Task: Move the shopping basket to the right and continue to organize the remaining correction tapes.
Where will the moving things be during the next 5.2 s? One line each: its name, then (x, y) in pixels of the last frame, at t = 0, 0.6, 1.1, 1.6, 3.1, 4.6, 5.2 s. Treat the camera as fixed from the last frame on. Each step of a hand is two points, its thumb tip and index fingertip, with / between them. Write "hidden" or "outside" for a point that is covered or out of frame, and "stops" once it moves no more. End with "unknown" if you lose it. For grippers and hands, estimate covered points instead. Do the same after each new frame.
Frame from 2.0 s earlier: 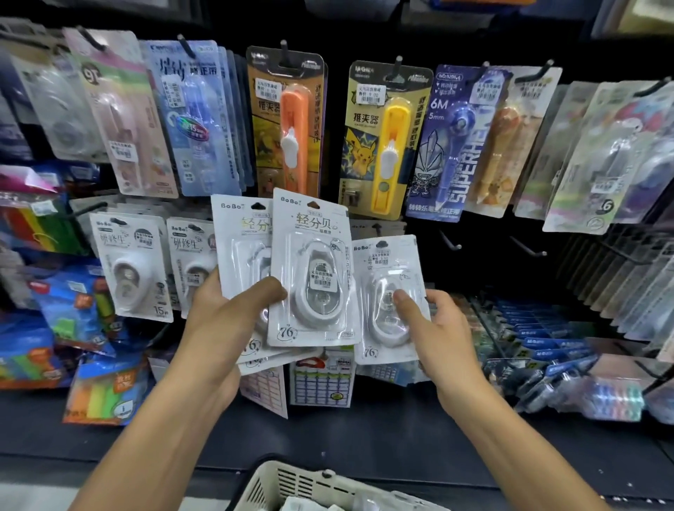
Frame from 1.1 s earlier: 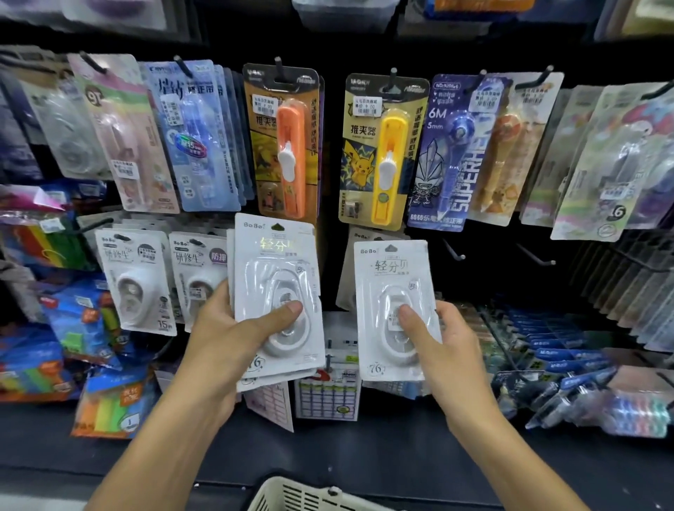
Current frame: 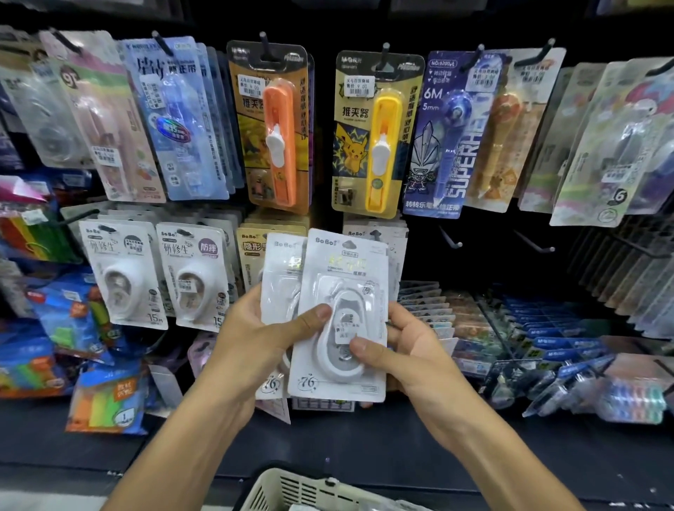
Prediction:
white correction tape pack: (341, 316) (376, 296) hidden hidden hidden hidden hidden
white correction tape pack: (284, 311) (278, 293) (369, 304) (372, 275) (369, 264) (364, 258) (364, 258)
left hand: (324, 313)/(312, 286) (282, 283)/(278, 265) (343, 287)/(334, 267) (317, 311)/(305, 260) (311, 317)/(306, 272) outside outside
right hand: (351, 339)/(350, 305) (390, 320)/(408, 296) (369, 315)/(370, 296) (372, 275)/(380, 273) (371, 247)/(343, 267) outside outside

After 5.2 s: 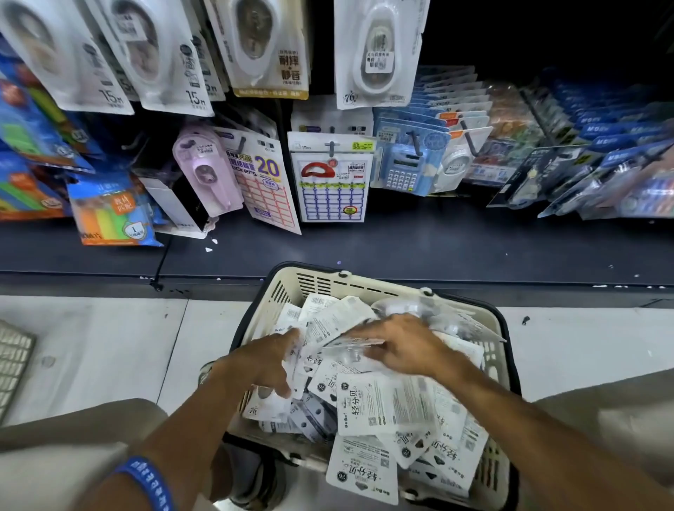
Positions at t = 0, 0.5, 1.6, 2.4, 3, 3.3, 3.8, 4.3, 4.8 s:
white correction tape pack: hidden (442, 236) (449, 77) (379, 35) (377, 42) stops
white correction tape pack: (342, 348) (411, 268) outside hidden outside outside outside outside outside
white correction tape pack: hidden hidden hidden (306, 27) (467, 143) (492, 161) outside outside (519, 12)
white correction tape pack: hidden (372, 347) (362, 259) (239, 157) (384, 197) (409, 182) (355, 47) (370, 61) (430, 70)
left hand: (288, 390)/(296, 326) (384, 287)/(372, 262) (411, 155)/(398, 112) (277, 55)/(270, 20) (439, 144)/(426, 63) (476, 122)/(461, 62) outside outside outside
right hand: (370, 349)/(353, 331) (422, 259)/(410, 246) (475, 102)/(443, 117) (390, 46)/(375, 7) (466, 35)/outside (485, 12)/outside (560, 32)/outside (524, 35)/outside (559, 4)/outside

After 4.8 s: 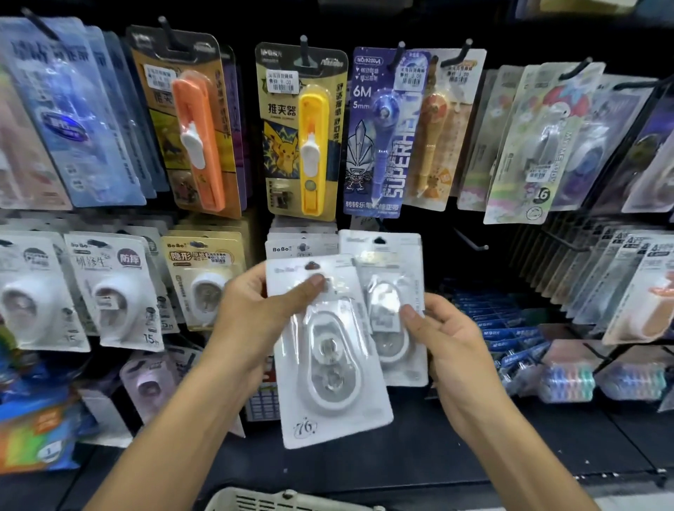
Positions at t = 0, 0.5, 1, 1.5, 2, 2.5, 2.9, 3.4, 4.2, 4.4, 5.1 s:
white correction tape pack: (388, 272) (378, 238) (378, 238) (378, 238) hidden hidden hidden hidden hidden hidden hidden
white correction tape pack: (385, 308) (406, 309) hidden hidden hidden hidden hidden hidden hidden hidden hidden
white correction tape pack: (329, 350) (291, 314) (369, 310) (408, 311) (376, 262) stops
white correction tape pack: hidden hidden hidden hidden hidden hidden hidden hidden outside outside (278, 470)
left hand: (316, 282)/(310, 268) (277, 259)/(281, 251) (324, 283)/(328, 262) (320, 327)/(305, 271) (289, 473)/(300, 406) outside outside outside outside outside (252, 506)/(240, 455)
right hand: (406, 311)/(399, 297) (426, 300)/(428, 306) (388, 321)/(387, 318) (423, 321)/(419, 305) (328, 483)/(322, 468) outside outside outside outside outside (282, 501)/(274, 482)

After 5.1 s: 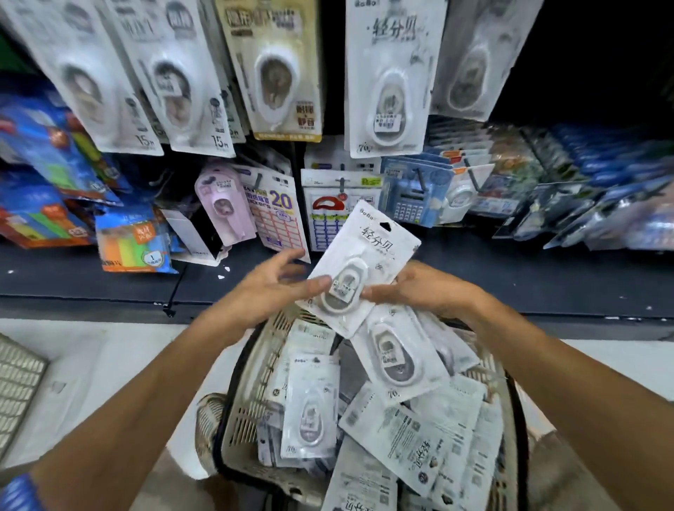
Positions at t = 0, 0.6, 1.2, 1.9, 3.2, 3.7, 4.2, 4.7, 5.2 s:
white correction tape pack: (356, 269) (361, 180) (456, 152) (383, 33) (412, 52) (390, 30) (410, 37) (448, 85) (565, 65)
white correction tape pack: (398, 353) (561, 238) (488, 209) (546, 85) (565, 63) (562, 61) (564, 62) outside hidden
white correction tape pack: (444, 342) (593, 287) (503, 275) (471, 105) (471, 97) (441, 91) (457, 79) (487, 57) (467, 38)
left hand: (340, 284)/(317, 257) (374, 172)/(369, 155) (486, 243)/(462, 172) (429, 96)/(413, 60) (428, 40)/(421, 34) (398, 28)/(398, 9) (427, 27)/(414, 16) (479, 98)/(438, 55) (427, 69)/(417, 27)
right hand: (360, 292)/(351, 280) (555, 157)/(528, 147) (506, 157)/(481, 169) outside/(568, 1) (572, 70)/(573, 73) (572, 64)/(571, 51) (580, 57)/(580, 47) (479, 109)/(481, 85) (606, 52)/(632, 35)

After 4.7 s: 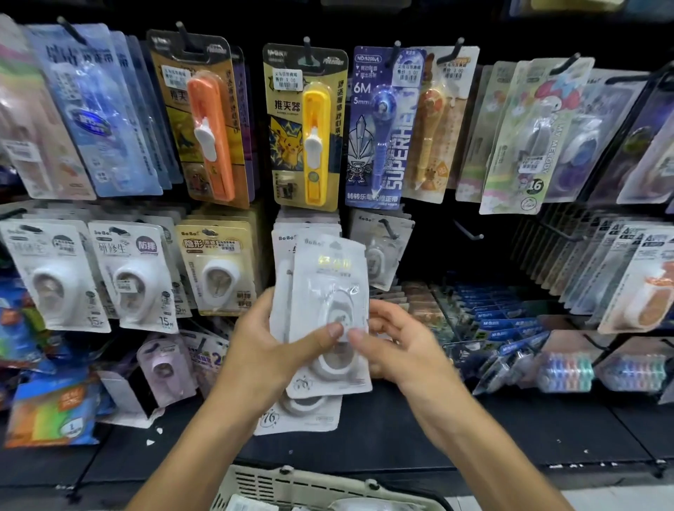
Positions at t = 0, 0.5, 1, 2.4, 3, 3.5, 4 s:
white correction tape pack: (330, 314) (415, 289) (403, 298) hidden hidden hidden hidden
white correction tape pack: (299, 369) (303, 336) (306, 333) (408, 296) (370, 244) (345, 295) (345, 295)
left hand: (343, 332)/(321, 294) (310, 310)/(305, 279) (310, 309)/(302, 279) (320, 331)/(316, 271) (314, 335)/(319, 276) outside/(279, 475) outside
right hand: (350, 333)/(360, 304) (435, 286)/(449, 275) (418, 299)/(431, 291) (420, 302)/(416, 305) (382, 259)/(398, 272) outside outside

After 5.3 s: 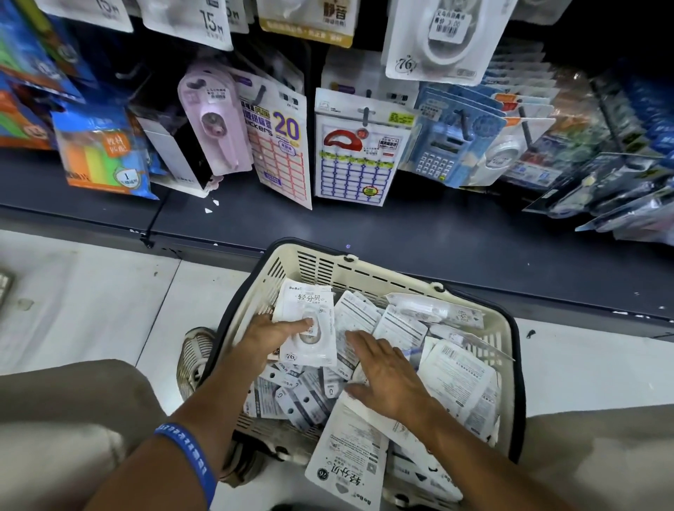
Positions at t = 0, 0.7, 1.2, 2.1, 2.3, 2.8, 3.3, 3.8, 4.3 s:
white correction tape pack: (305, 323) (298, 317) (297, 352) (337, 324) (369, 290) (553, 51) outside outside outside
small correction tape pack: hidden hidden hidden (407, 285) (414, 285) outside outside outside outside
left hand: (314, 323)/(288, 322) (305, 316)/(302, 322) (305, 357)/(300, 350) (352, 322)/(336, 301) (402, 296)/(383, 261) (536, 110)/(515, 53) (539, 31)/outside (565, 36)/outside outside
right hand: (345, 383)/(347, 326) (374, 293)/(362, 284) (379, 363)/(332, 315) (395, 301)/(409, 318) (397, 296)/(406, 251) outside/(646, 90) outside outside outside

